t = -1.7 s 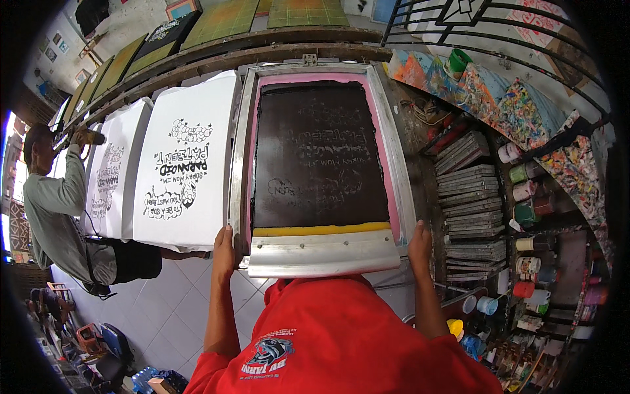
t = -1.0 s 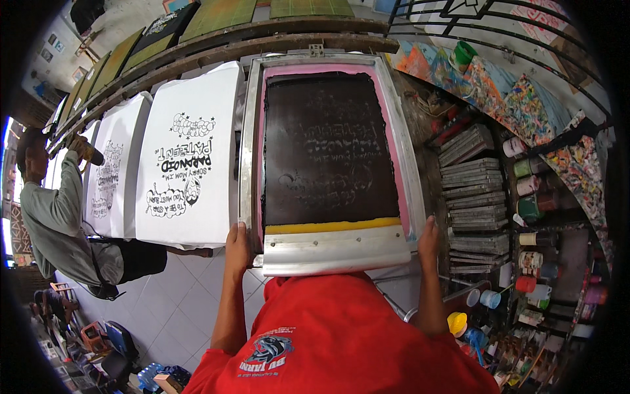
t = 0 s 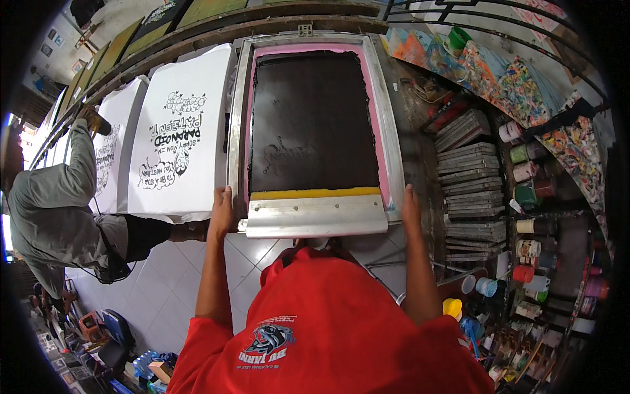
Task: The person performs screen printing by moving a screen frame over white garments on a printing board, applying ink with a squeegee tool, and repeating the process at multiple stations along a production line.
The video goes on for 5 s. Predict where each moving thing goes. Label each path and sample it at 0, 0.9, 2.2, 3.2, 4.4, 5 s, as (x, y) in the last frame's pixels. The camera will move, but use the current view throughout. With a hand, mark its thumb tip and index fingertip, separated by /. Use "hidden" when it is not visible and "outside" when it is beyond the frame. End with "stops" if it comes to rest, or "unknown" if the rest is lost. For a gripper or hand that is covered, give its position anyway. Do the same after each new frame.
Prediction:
metal squeegee with yellow blade: (316, 214) (312, 208) (308, 194) (312, 113) (308, 53) (309, 67)
left hand: (225, 188)/(228, 190) (226, 205)/(232, 200) (236, 212)/(223, 194) (245, 123)/(249, 108) (262, 56)/(265, 52) (260, 72)/(264, 67)
right hand: (410, 185)/(405, 187) (375, 225)/(368, 208) (383, 199)/(372, 186) (375, 119)/(373, 109) (350, 57)/(350, 50) (354, 73)/(352, 65)

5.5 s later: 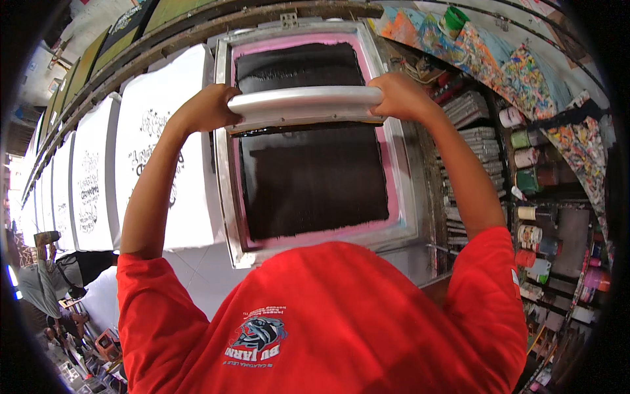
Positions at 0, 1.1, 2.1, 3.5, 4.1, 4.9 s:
metal squeegee with yellow blade: (306, 104) (333, 287) (327, 289) (293, 34) (297, 39) (316, 294)
left hand: (238, 120)/(236, 100) (255, 224)/(254, 211) (250, 215)/(252, 200) (244, 122)/(248, 117) (242, 65)/(238, 54) (264, 254)/(263, 245)
right hand: (373, 112)/(372, 98) (384, 201)/(385, 194) (381, 192)/(384, 186) (365, 105)/(360, 98) (357, 54)/(362, 44) (385, 232)/(381, 224)

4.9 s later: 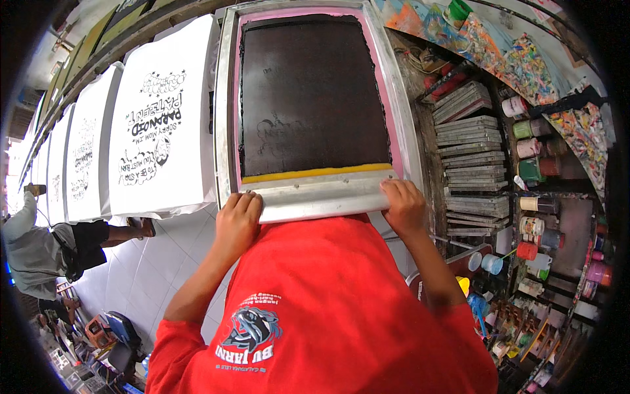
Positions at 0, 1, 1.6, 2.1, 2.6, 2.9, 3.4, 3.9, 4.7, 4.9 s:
aluminium screen printing frame: (313, 100) (313, 100) (313, 100) (313, 100) (313, 100) (313, 100) (312, 94) (227, 123) (142, 217) (141, 219)
metal squeegee with yellow blade: (320, 194) (312, 116) (299, 16) (323, 177) (320, 189) (137, 199) stops
left hand: (258, 213)/(257, 202) (247, 106)/(252, 95) (254, 15)/(249, 7) (251, 192)/(250, 172) (270, 223)/(266, 203) (259, 214)/(240, 193) (222, 176)/(227, 188) (153, 256)/(163, 251) (135, 318)/(141, 314) (126, 309)/(133, 304)
right hand: (389, 196)/(385, 185) (375, 93)/(370, 84) (352, 12)/(354, 2) (403, 165)/(393, 153) (373, 206)/(384, 185) (380, 203)/(401, 179) (423, 156)/(415, 164) (383, 159)/(379, 164) (249, 247)/(256, 248) (244, 262)/(249, 260)

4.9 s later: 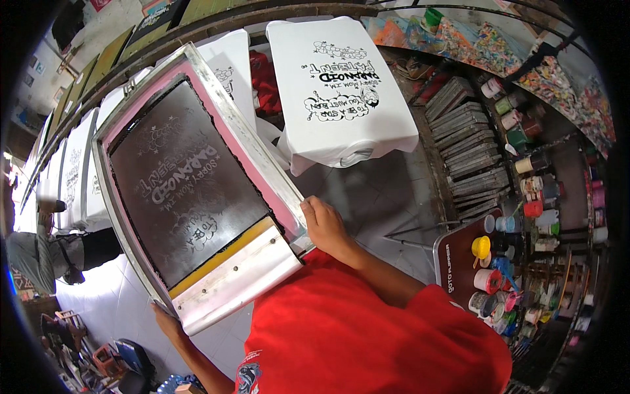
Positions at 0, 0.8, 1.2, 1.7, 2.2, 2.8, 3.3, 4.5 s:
aluminium screen printing frame: (187, 187) (177, 133) (184, 105) (186, 103) (190, 102) (199, 97) stops
left hand: (151, 302)/(157, 301) (127, 226)/(138, 231) (129, 180)/(137, 195) (131, 174)/(137, 190) (135, 174)/(145, 190) (110, 193)/(104, 200) (290, 282)/(287, 284) (418, 192)/(412, 199)
right hand: (304, 204)/(305, 207) (275, 167)/(280, 176) (269, 138)/(274, 148) (262, 136)/(268, 147) (256, 138)/(267, 146) (329, 203)/(328, 195) (396, 219)/(398, 221) (424, 120)/(423, 121)

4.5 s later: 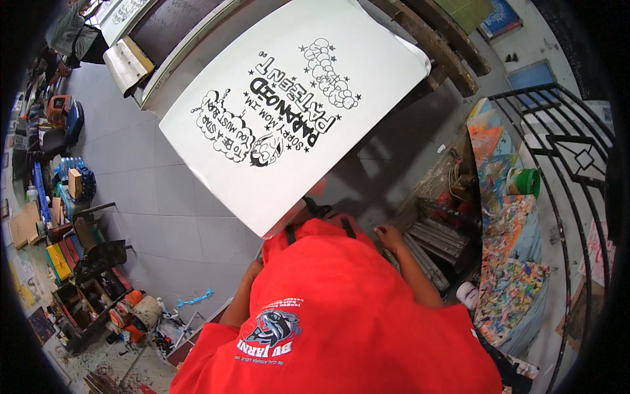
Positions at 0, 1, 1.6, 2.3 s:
left hand: (274, 259)/(271, 256) (400, 267)/(370, 255) (416, 245)/(389, 228) (414, 257)/(386, 230)
right hand: (374, 230)/(377, 229) (448, 57)/(444, 46) stops

